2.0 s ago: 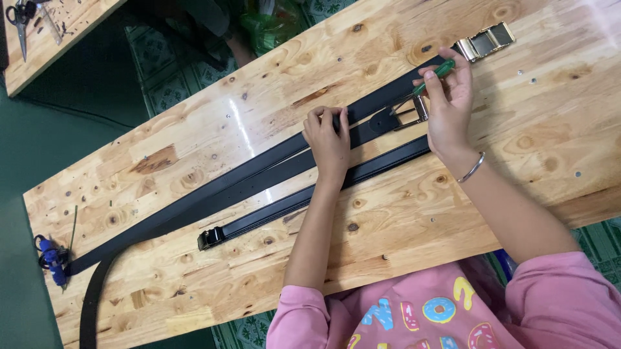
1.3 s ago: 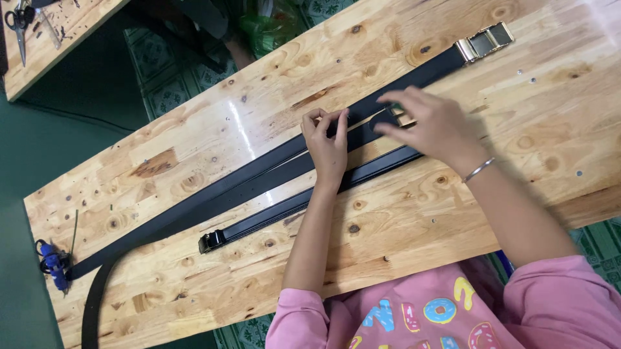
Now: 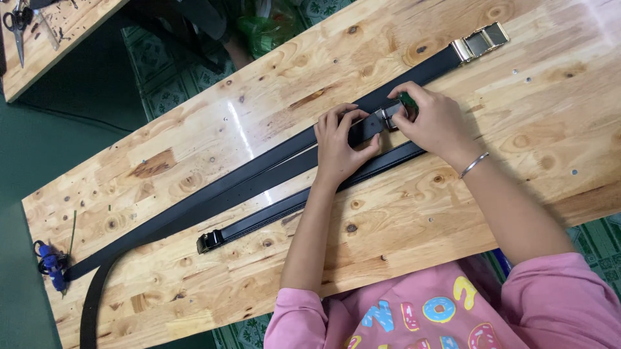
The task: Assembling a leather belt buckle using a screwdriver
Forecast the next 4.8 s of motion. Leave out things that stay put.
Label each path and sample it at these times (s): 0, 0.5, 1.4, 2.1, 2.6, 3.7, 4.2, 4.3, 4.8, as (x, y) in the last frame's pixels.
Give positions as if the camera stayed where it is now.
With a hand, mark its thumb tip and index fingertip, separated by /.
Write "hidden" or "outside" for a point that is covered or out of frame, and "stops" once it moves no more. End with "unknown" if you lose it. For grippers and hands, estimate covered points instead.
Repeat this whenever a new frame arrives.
green-handled screwdriver: (408, 103) (423, 92) (404, 111) (399, 116) (401, 114) (408, 105) (408, 107) (407, 107) (418, 97)
metal pin buckle with leather tab: (390, 116) (399, 111) (380, 114) (378, 114) (379, 113) (388, 113) (389, 113) (388, 113) (392, 104)
left hand: (380, 137)/(366, 116) (378, 133)/(368, 119) (366, 121)/(357, 111) (358, 117)/(357, 108) (358, 119)/(356, 111) (347, 118)/(352, 114) (341, 118)/(341, 111) (344, 120)/(344, 114) (357, 120)/(358, 112)
right hand: (403, 110)/(393, 98) (415, 98)/(404, 91) (388, 118)/(385, 110) (383, 120)/(383, 115) (384, 116)/(383, 110) (400, 110)/(391, 97) (391, 114)/(392, 98) (391, 117)/(392, 101) (392, 107)/(393, 93)

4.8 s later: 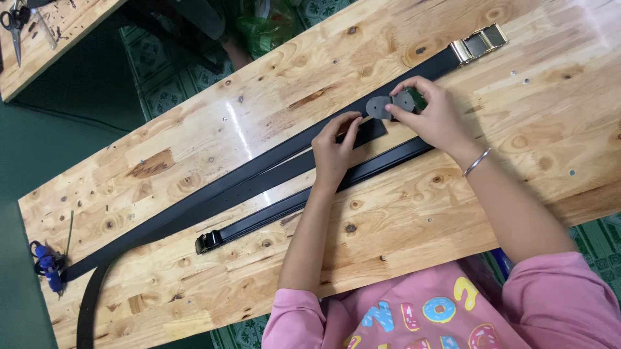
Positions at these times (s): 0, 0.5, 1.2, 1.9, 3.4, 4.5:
green-handled screwdriver: (418, 98) (408, 104) (402, 109) stops
metal pin buckle with leather tab: (392, 105) (386, 112) (384, 114) (385, 114) (383, 117) (390, 114)
left hand: (357, 120)/(358, 113) (363, 125)/(364, 113) (362, 124)/(363, 114) (365, 127)/(366, 118) (365, 127)/(361, 115) (380, 133)/(364, 117)
right hand: (392, 107)/(393, 93) (388, 113)/(388, 101) (386, 114)/(385, 104) (382, 116)/(383, 106) (384, 117)/(382, 106) (391, 117)/(396, 108)

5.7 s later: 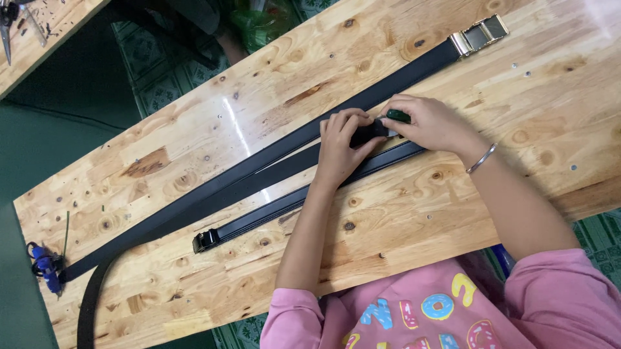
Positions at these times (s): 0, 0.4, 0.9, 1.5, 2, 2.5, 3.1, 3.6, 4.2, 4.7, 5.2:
green-handled screwdriver: (400, 116) (403, 118) (412, 98) (416, 100) (414, 101) (414, 102) (404, 120) (401, 119) (408, 116) (411, 128) (421, 103)
metal pin buckle with leather tab: (390, 128) (392, 123) (403, 117) (395, 112) (395, 111) (393, 111) (382, 114) (381, 113) (385, 114) (393, 108) (392, 112)
left hand: (384, 137)/(370, 125) (384, 137)/(371, 123) (372, 125)/(369, 111) (369, 124)/(371, 114) (348, 124)/(343, 111) (349, 118)/(343, 127) (347, 115)/(344, 122) (369, 119)/(364, 118) (368, 112)/(366, 112) (369, 111)/(372, 112) (359, 117)/(360, 109)
right hand: (384, 122)/(382, 121) (386, 134)/(385, 122) (386, 127)/(389, 99) (399, 110)/(403, 101) (394, 112)/(399, 106) (392, 118)/(396, 108) (385, 123)/(387, 122) (382, 119)/(383, 118) (377, 121)/(378, 111) (377, 114)/(377, 114) (395, 96)/(394, 93)

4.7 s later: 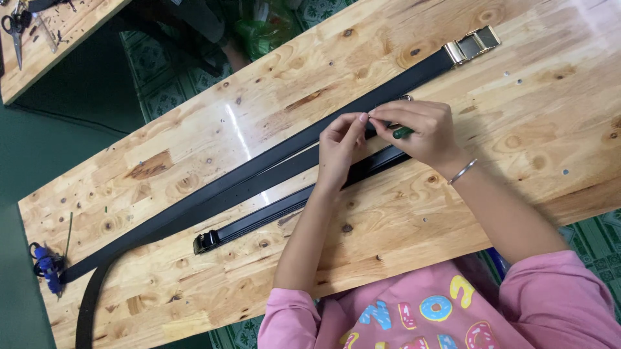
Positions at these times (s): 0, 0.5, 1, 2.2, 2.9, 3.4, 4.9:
green-handled screwdriver: (405, 132) (415, 108) (389, 101) (387, 95) (377, 97) (391, 84) (410, 94)
metal pin buckle with leather tab: (388, 112) (387, 117) (380, 120) hidden (380, 124) (390, 118) (395, 118)
black leather strap without buckle: (225, 199) (224, 199) (217, 202) (210, 206) (211, 205) (211, 205) (218, 202)
left hand: (365, 115)/(368, 117) (356, 122)/(357, 114) (369, 127)/(362, 126) (367, 131)/(356, 130) (366, 131)/(357, 124) (366, 132)/(361, 122) (375, 137)/(366, 127)
right hand: (372, 118)/(372, 118) (390, 102)/(389, 99) (369, 108)/(375, 105) (365, 111)/(374, 98) (366, 112)/(380, 108) (372, 93)/(379, 92) (386, 96)/(390, 97)

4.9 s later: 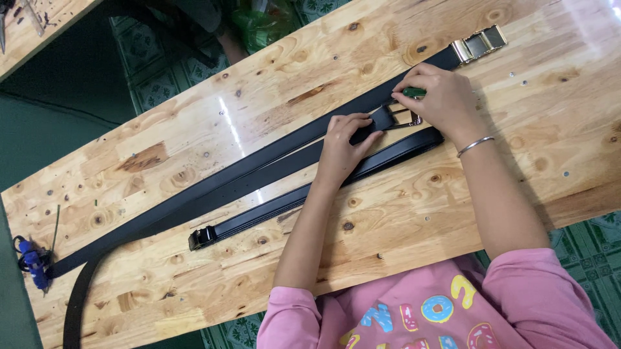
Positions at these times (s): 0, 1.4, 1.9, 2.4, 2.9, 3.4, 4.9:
green-handled screwdriver: (417, 92) (440, 82) (441, 84) (438, 82) (408, 104) (405, 110) (389, 121)
left hand: (381, 134)/(372, 124) (385, 139)/(376, 130) (388, 145)/(379, 136) (388, 141)/(378, 131) (383, 132)/(373, 125) (382, 132)/(373, 124) (377, 132)/(371, 125)
right hand: (393, 93)/(397, 94) (405, 90)/(424, 96) (412, 94)/(417, 96) (407, 88)/(417, 92) (383, 116)/(382, 109) (387, 116)/(383, 110) (386, 126)/(367, 96)

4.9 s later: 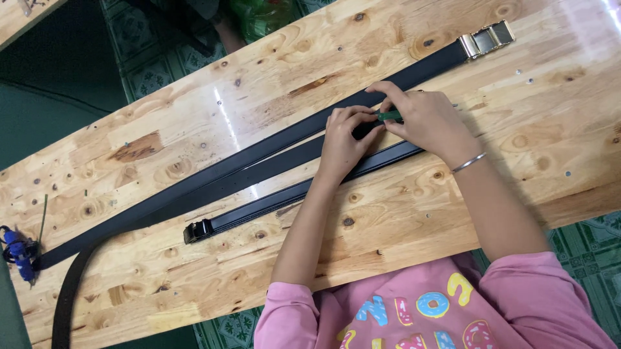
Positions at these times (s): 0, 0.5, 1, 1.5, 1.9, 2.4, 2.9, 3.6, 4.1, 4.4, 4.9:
green-handled screwdriver: (396, 115) (391, 122) (401, 120) (400, 122) (399, 121) (400, 120) (401, 116) (411, 108) (399, 115) (390, 120) (395, 121)
metal pin buckle with leather tab: hidden (409, 101) (406, 102) (406, 101) (406, 102) (407, 102) (401, 107) (393, 115) (389, 119) (405, 102) (401, 105)
right hand: (392, 121)/(374, 89) (389, 128)/(365, 95) (394, 127)/(371, 92) (396, 128)/(372, 96) (396, 126)/(373, 98) (394, 126)/(377, 103) (387, 122)/(388, 116) (389, 118)/(390, 109) (385, 123)/(387, 113) (382, 128)/(386, 116) (388, 127)/(389, 118)

